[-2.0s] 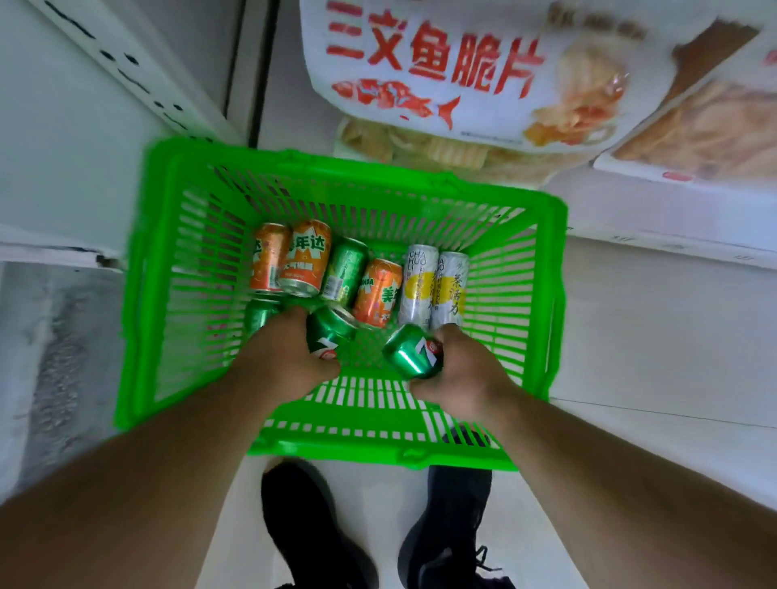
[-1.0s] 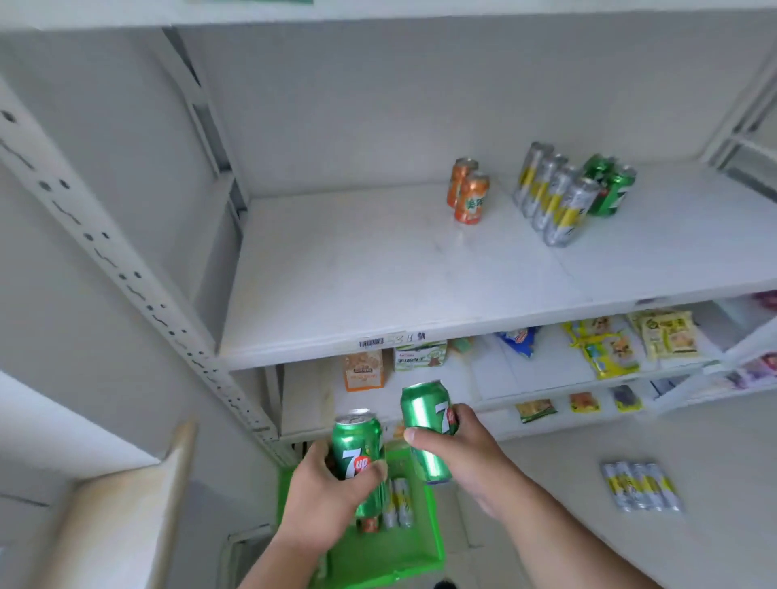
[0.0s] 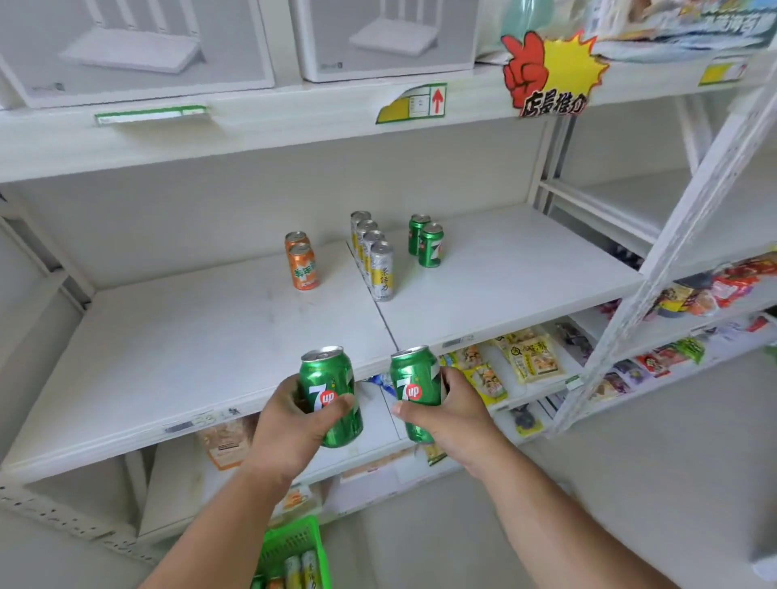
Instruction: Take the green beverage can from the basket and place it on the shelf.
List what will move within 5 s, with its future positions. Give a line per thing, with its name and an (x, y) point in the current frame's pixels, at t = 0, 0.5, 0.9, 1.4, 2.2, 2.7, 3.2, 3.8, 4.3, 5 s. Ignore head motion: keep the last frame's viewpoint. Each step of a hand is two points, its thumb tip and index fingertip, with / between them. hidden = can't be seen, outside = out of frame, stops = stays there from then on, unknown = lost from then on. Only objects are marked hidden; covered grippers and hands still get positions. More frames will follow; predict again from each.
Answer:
green 7up can: (329, 396) (400, 340) (404, 315) (435, 298) (451, 282) (457, 276) (459, 280) (461, 280) (461, 277) (444, 255)
green 7up can: (418, 392) (470, 339) (472, 312) (494, 286) (504, 268) stops
left hand: (351, 398)/(332, 384) (419, 345)/(401, 329) (419, 320)/(402, 301) (448, 307)/(430, 287) (460, 298)/(440, 271) (446, 280)/(447, 276) (448, 291)/(447, 277) (449, 295)/(445, 286) (451, 300)/(445, 287) (435, 277)/(432, 265)
right hand: (394, 408)/(415, 383) (455, 329)/(469, 322) (460, 315)/(469, 300) (481, 297)/(495, 279) (495, 280)/(507, 263) (478, 283)/(468, 278) (479, 288)/(464, 288) (476, 279)/(463, 284) (476, 281)/(463, 280) (455, 268)/(447, 266)

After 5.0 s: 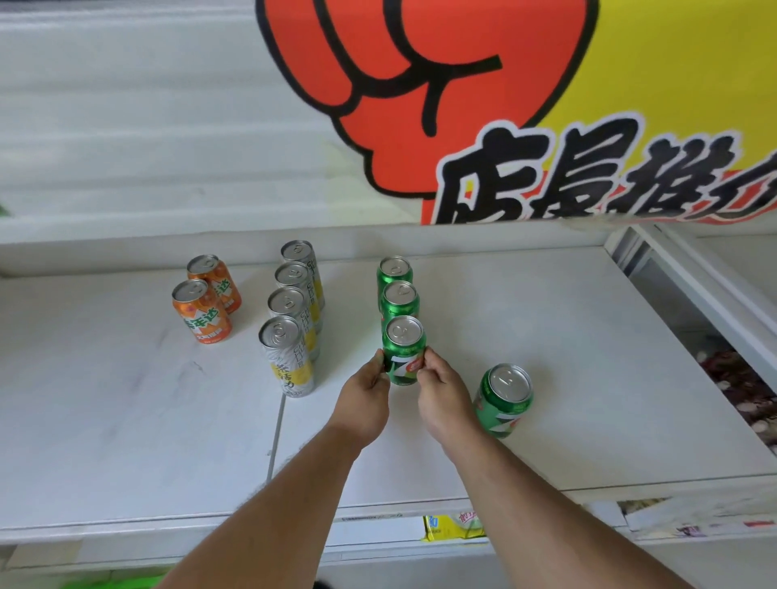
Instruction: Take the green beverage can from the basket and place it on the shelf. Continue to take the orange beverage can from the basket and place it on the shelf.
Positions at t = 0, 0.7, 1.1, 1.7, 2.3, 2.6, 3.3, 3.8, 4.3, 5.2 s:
green 7up can: (501, 400) (501, 400) (501, 400) (503, 402) (418, 419) (418, 417) (410, 387) stops
left hand: (381, 381)/(389, 353) (385, 388)/(375, 364) (434, 430)/(425, 401) (482, 434)/(498, 405) (394, 457)/(416, 426) (396, 457)/(407, 420) (392, 426)/(411, 392) (393, 419)/(387, 387) (339, 474)/(325, 434) outside
right hand: (422, 370)/(408, 364) (420, 376)/(416, 353) (486, 443)/(469, 439) (529, 414)/(515, 431) (448, 424)/(430, 437) (450, 425)/(439, 444) (435, 396)/(418, 406) (435, 392)/(418, 403) (415, 442)/(412, 426) outside

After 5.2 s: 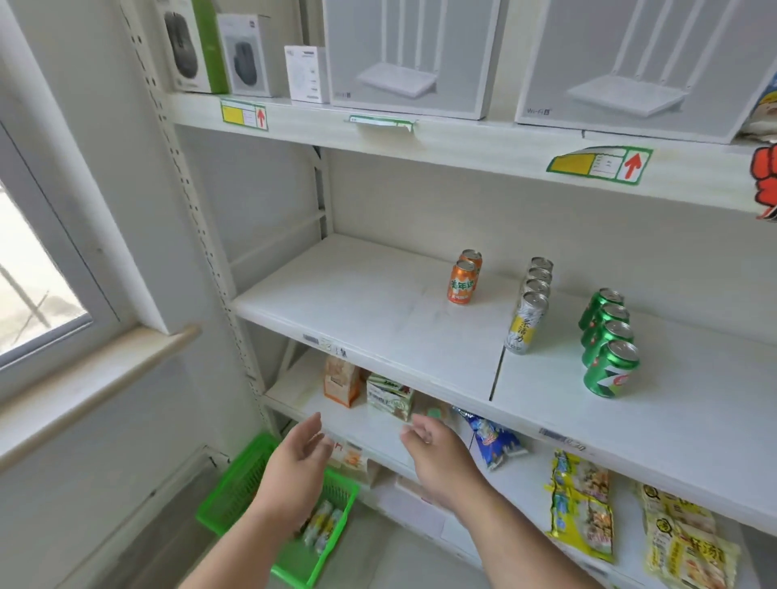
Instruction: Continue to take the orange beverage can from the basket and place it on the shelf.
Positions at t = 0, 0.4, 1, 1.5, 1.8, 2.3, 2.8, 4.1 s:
left hand: (330, 439)/(322, 414) (308, 466)/(298, 441) (197, 521)/(189, 502) (169, 484)/(169, 470) (205, 462)/(201, 453) (245, 456)/(237, 451) (257, 481)/(251, 477) (286, 496)/(277, 490)
right hand: (404, 426)/(409, 413) (387, 442)/(394, 432) (313, 472)/(328, 462) (268, 478)/(289, 473) (281, 460)/(300, 467) (288, 464)/(298, 482) (287, 500)/(292, 516) (286, 514)/(305, 520)

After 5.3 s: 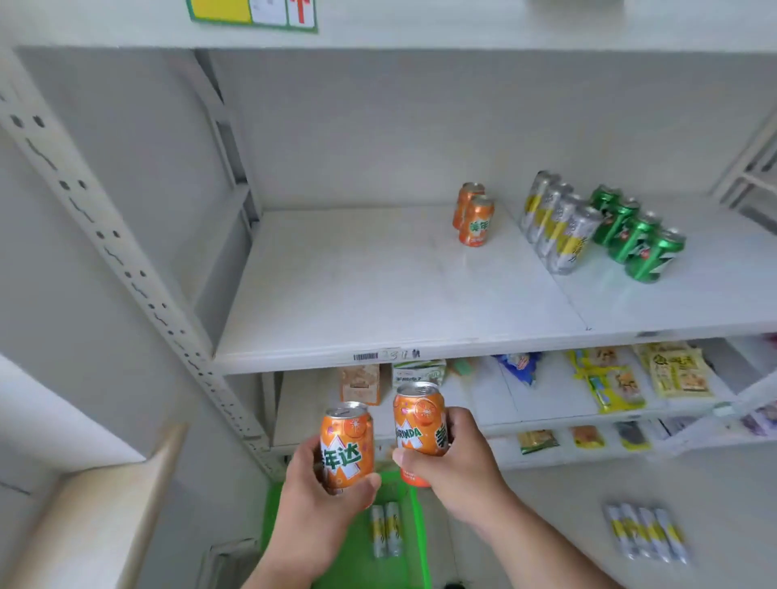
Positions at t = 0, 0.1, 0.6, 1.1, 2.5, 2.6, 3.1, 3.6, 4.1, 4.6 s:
orange Mirinda can: (347, 446) (369, 430) (488, 343) (536, 298) (510, 285) (510, 285) (506, 283) (499, 274) (487, 243) (489, 236)
orange Mirinda can: (420, 431) (445, 418) (561, 339) (592, 305) (563, 282) stops
left hand: (378, 485)/(345, 446) (402, 472)/(374, 433) (516, 373)/(494, 343) (564, 319)/(537, 294) (510, 312)/(477, 286) (500, 309)/(476, 288) (497, 291)/(499, 282) (494, 283)/(490, 272) (483, 249)/(481, 243) (482, 255)/(472, 248)
right hand: (398, 459)/(425, 425) (421, 445)/(451, 412) (548, 353)/(568, 331) (583, 313)/(603, 298) (569, 310)/(589, 296) (558, 311)/(563, 300) (534, 281)/(516, 286) (521, 273)/(506, 273) (506, 240)/(498, 240) (509, 238)/(501, 238)

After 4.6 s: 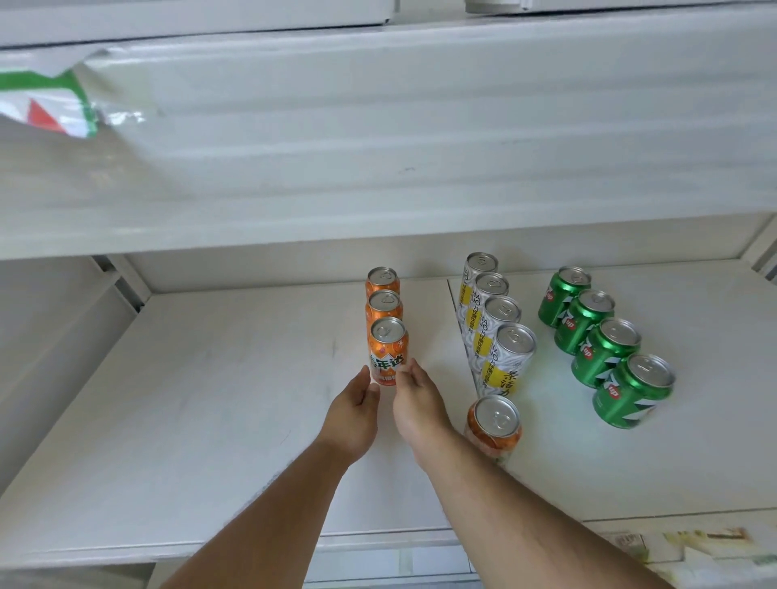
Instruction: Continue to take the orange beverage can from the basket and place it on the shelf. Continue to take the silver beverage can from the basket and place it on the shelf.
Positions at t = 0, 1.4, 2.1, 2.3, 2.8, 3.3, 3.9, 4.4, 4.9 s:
orange Mirinda can: (493, 429) (410, 441) (394, 430) (391, 408) (392, 383) stops
left hand: (372, 384)/(370, 364) (381, 460)/(402, 433) (371, 453)/(367, 425) (370, 428)/(368, 402) (373, 397)/(373, 377) (352, 445)/(342, 416) outside outside outside
right hand: (407, 363)/(408, 351) (441, 455)/(421, 466) (421, 436)/(399, 442) (416, 413)/(394, 412) (417, 383)/(404, 381) (414, 431)/(411, 421) outside outside outside

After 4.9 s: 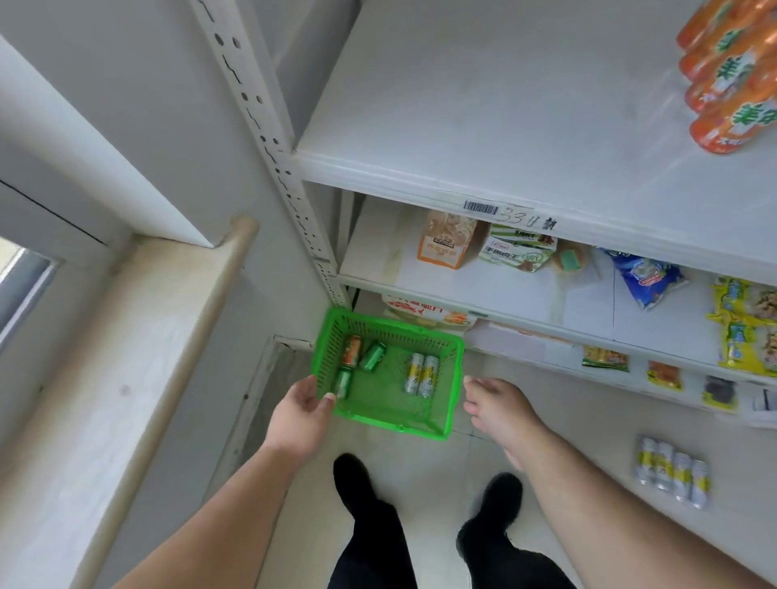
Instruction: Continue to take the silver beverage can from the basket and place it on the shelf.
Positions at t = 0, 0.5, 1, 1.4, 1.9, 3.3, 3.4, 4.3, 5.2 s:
slim silver and yellow can: (414, 373) (414, 373) (414, 373) (414, 373) (403, 365) (547, 288) (589, 285) outside outside
slim silver and yellow can: (429, 375) (429, 375) (429, 375) (429, 375) (421, 371) (660, 341) (713, 347) outside outside
left hand: (330, 393)/(314, 378) (353, 389)/(342, 386) (408, 381)/(392, 368) (414, 383)/(404, 371) (408, 379)/(398, 377) (571, 361)/(547, 316) (620, 363)/(596, 313) outside outside
right hand: (461, 375)/(467, 401) (412, 360)/(419, 376) (425, 377)/(434, 378) (424, 379)/(431, 379) (409, 379)/(417, 380) (625, 373)/(650, 356) (674, 380)/(694, 360) outside outside

